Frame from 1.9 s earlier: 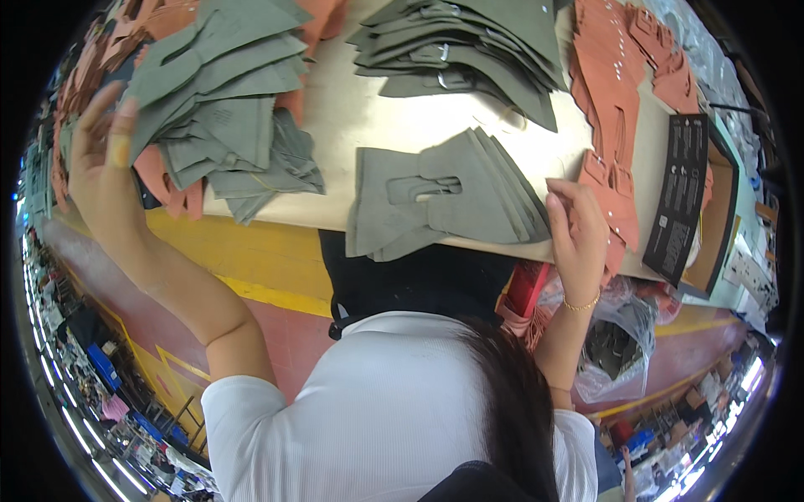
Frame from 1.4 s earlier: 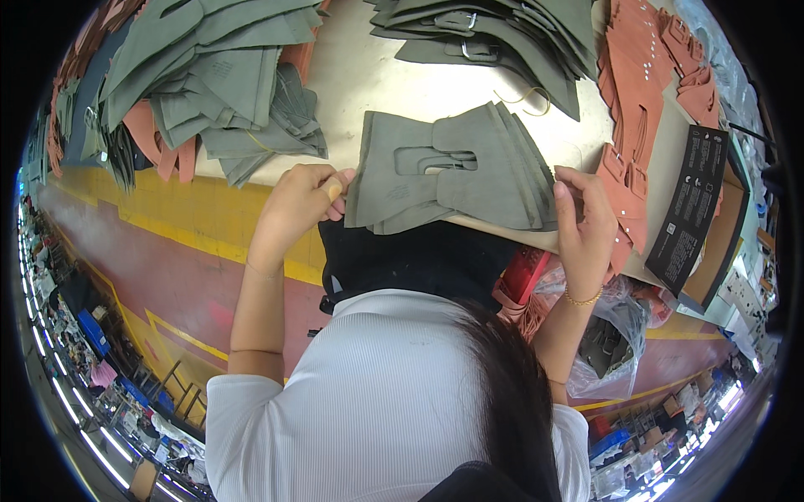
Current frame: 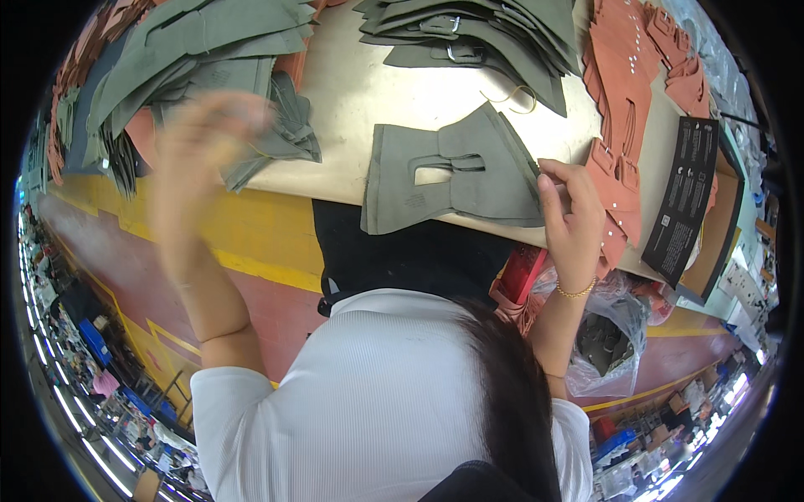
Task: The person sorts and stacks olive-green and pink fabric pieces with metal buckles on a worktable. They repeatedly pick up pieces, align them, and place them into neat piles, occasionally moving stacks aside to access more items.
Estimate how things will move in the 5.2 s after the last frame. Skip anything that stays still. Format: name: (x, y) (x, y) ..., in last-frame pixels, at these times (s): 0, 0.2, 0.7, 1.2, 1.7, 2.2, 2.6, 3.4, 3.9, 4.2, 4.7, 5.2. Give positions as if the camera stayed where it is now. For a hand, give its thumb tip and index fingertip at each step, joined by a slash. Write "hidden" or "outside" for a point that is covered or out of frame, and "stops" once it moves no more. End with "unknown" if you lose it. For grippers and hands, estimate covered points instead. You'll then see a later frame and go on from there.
olive-green sandal upper: (450, 178) (449, 176) (450, 164) (157, 47) outside stops
olive-green sandal upper: hidden hidden hidden (455, 181) (458, 176) (270, 132) (495, 14) outside stops
olive-green sandal upper: hidden hidden hidden hidden hidden (467, 188) (467, 188) (461, 178) outside hidden hidden hidden
rubber-banded bundle of green straps: hidden hidden hidden hidden hidden hidden hidden hidden hidden hidden (587, 359) (555, 329)
left hand: (239, 122)/(237, 111) (371, 216)/(361, 204) (405, 175)/(405, 159) unknown
right hand: (548, 182)/(549, 170) (547, 181)/(548, 170) (541, 181)/(543, 169) (545, 188)/(547, 176) (539, 186)/(541, 171) (570, 192)/(574, 176) (564, 204)/(567, 190) (403, 220)/(383, 194) outside (591, 73)/(599, 66) (604, 305)/(604, 309) (568, 327)/(566, 337)

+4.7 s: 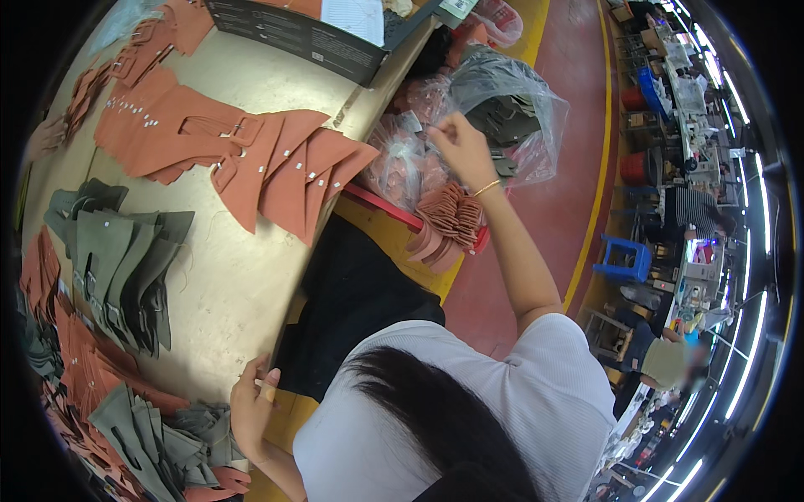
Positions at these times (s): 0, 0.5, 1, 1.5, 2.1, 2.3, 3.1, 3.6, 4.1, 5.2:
rubber-banded bundle of green straps: (500, 163) (483, 165) (492, 177) (248, 317) (201, 374) (204, 369) (168, 333) (128, 289) stops
stack of olive-green sandal uppers: hidden hidden hidden hidden hidden hidden hidden hidden (491, 123) (487, 156)
left hand: (277, 372)/(267, 360) (295, 365)/(282, 351) (302, 363)/(286, 340) (189, 377)/(244, 279) (203, 417)/(184, 333) (206, 416)/(186, 334) (167, 417)/(178, 359) (178, 415)/(184, 386) (186, 358)/(200, 330) (239, 333)/(267, 315)
right hand: (432, 134)/(440, 131) (485, 150)/(499, 150) (500, 168)/(497, 159) (310, 283)/(293, 300) (206, 336)/(143, 291) (208, 337)/(142, 285) (165, 331)/(148, 312) (176, 223)/(173, 208) (496, 125)/(509, 116) (518, 135)/(522, 138)

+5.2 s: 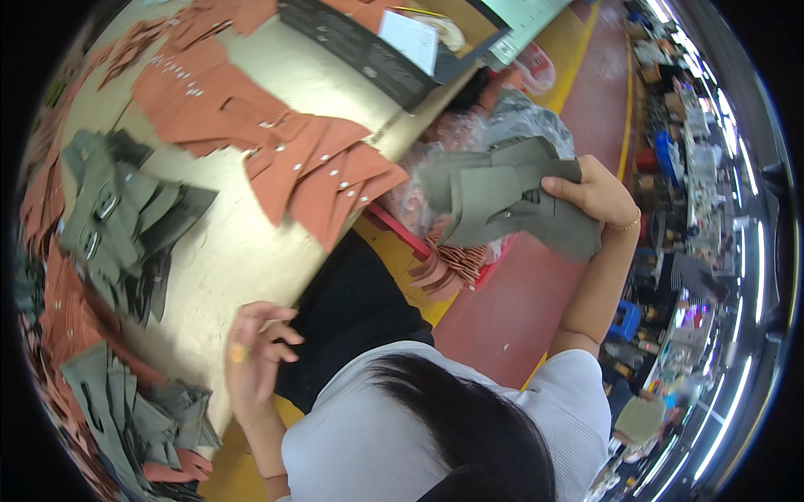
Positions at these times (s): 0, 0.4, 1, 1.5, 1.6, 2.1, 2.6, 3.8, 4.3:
stack of olive-green sandal uppers: (509, 198) (205, 298) (211, 311) (202, 316) (203, 317) (204, 315) (205, 315) (213, 330) (207, 331)
bunch of green buckled sandal uppers: hidden hidden hidden hidden hidden hidden hidden (197, 266) (206, 188)
left hand: (243, 319)/(272, 309) (184, 389)/(204, 342) (205, 365)/(216, 339) (201, 351)/(212, 340) (201, 352)/(211, 342) (201, 355)/(209, 345) (202, 355)/(210, 344) (190, 356)/(199, 322) (185, 361)/(195, 323)
right hand: (541, 184)/(543, 187) (212, 253)/(206, 233) (247, 270)/(247, 251) (252, 274)/(235, 251) (252, 274)/(236, 253) (250, 272)/(237, 253) (248, 276)/(234, 259) (206, 259)/(198, 245) (215, 184)/(206, 153)

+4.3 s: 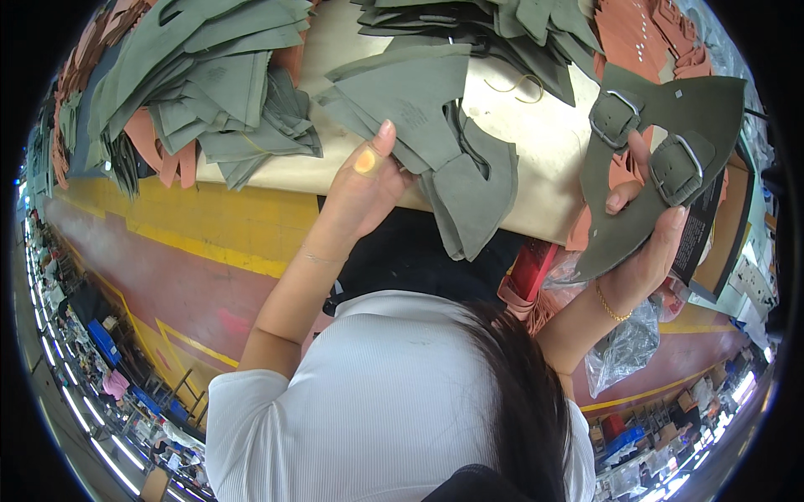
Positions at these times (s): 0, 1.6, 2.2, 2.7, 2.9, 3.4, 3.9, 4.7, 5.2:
stack of olive-green sandal uppers: (433, 136) (431, 145) (430, 140) (433, 142) (425, 147) (439, 146) (423, 105) (166, 40) (206, 1)
bunch of green buckled sandal uppers: (653, 157) (631, 166) (462, 123) (520, 128) (576, 143) (566, 124) hidden hidden hidden
left hand: (384, 118)/(417, 107) (377, 108)/(425, 107) (385, 112)/(431, 105) (386, 103)/(433, 108) (368, 101)/(417, 105) (371, 107)/(433, 113) (410, 111)/(397, 80) unknown
right hand: (689, 207)/(671, 148) (666, 203)/(640, 147) (481, 180)/(506, 121) (527, 174)/(553, 113) (582, 191)/(599, 139) (535, 196)/(587, 135) (496, 211)/(495, 168) (581, 234)/(583, 212) (599, 334)/(596, 336)

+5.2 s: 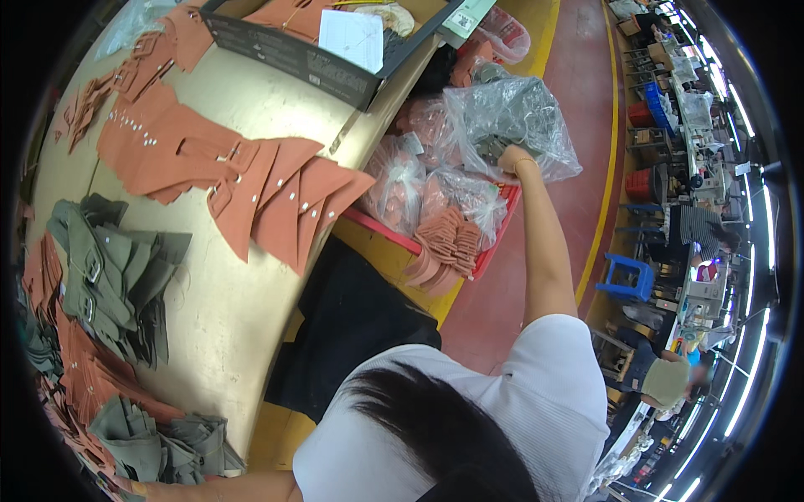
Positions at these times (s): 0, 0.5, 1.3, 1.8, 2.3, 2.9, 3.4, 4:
stack of olive-green sandal uppers: (126, 439) (135, 453) stops
stack of mixed green buckled pieces: hidden (508, 133) (514, 129) (521, 129) (553, 140) (579, 122) (192, 296) (212, 369)
right hand: (497, 154)/(500, 158) (513, 106)/(529, 93) (489, 140)/(512, 127) (512, 147)/(526, 136) (553, 149)/(562, 139) (588, 130)/(597, 119) (215, 311)/(188, 248) (238, 381)/(188, 353)

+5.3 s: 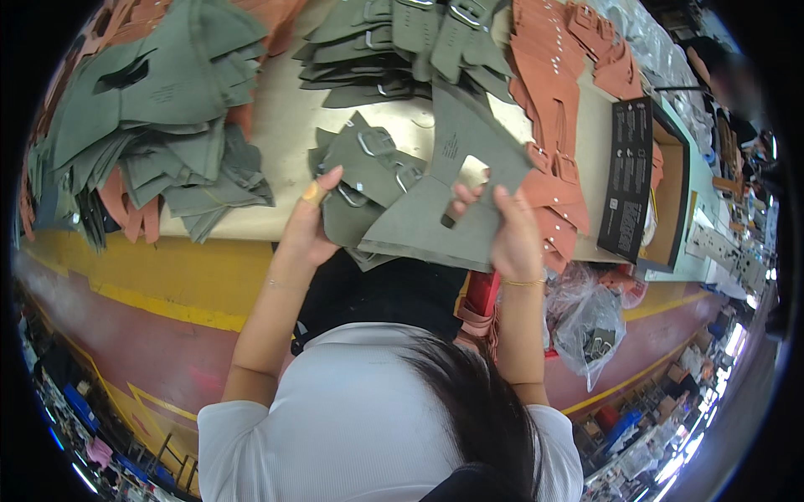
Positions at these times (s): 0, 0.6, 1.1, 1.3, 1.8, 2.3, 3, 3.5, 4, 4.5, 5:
stack of mixed green buckled pieces: (371, 186) (364, 188) (357, 187) (317, 166) (362, 206) (355, 163) (356, 172) (345, 164) (353, 168) (340, 171) (340, 146)
olive-green sandal upper: (452, 188) (455, 192) (459, 191) (507, 189) (94, 71) (133, 75) stops
small green buckled strap piece: hidden hidden hidden hidden hidden hidden (361, 177) (361, 168) (607, 163) (593, 137) (593, 137)
olive-green sandal upper: hidden hidden hidden hidden hidden hidden hidden hidden (367, 181) (353, 176) (470, 160)
left hand: (334, 168)/(360, 162) (332, 174)/(351, 164) (324, 175)/(340, 166) (277, 171)/(295, 155) (342, 171)/(364, 162) (340, 177)/(364, 158) (323, 177)/(348, 158) (306, 172)/(341, 159) (301, 165)/(333, 149) (302, 165)/(339, 146) (283, 147)/(336, 137)
right hand: (506, 184)/(490, 171) (503, 200)/(483, 179) (508, 205)/(488, 183) (538, 212)/(518, 187) unknown

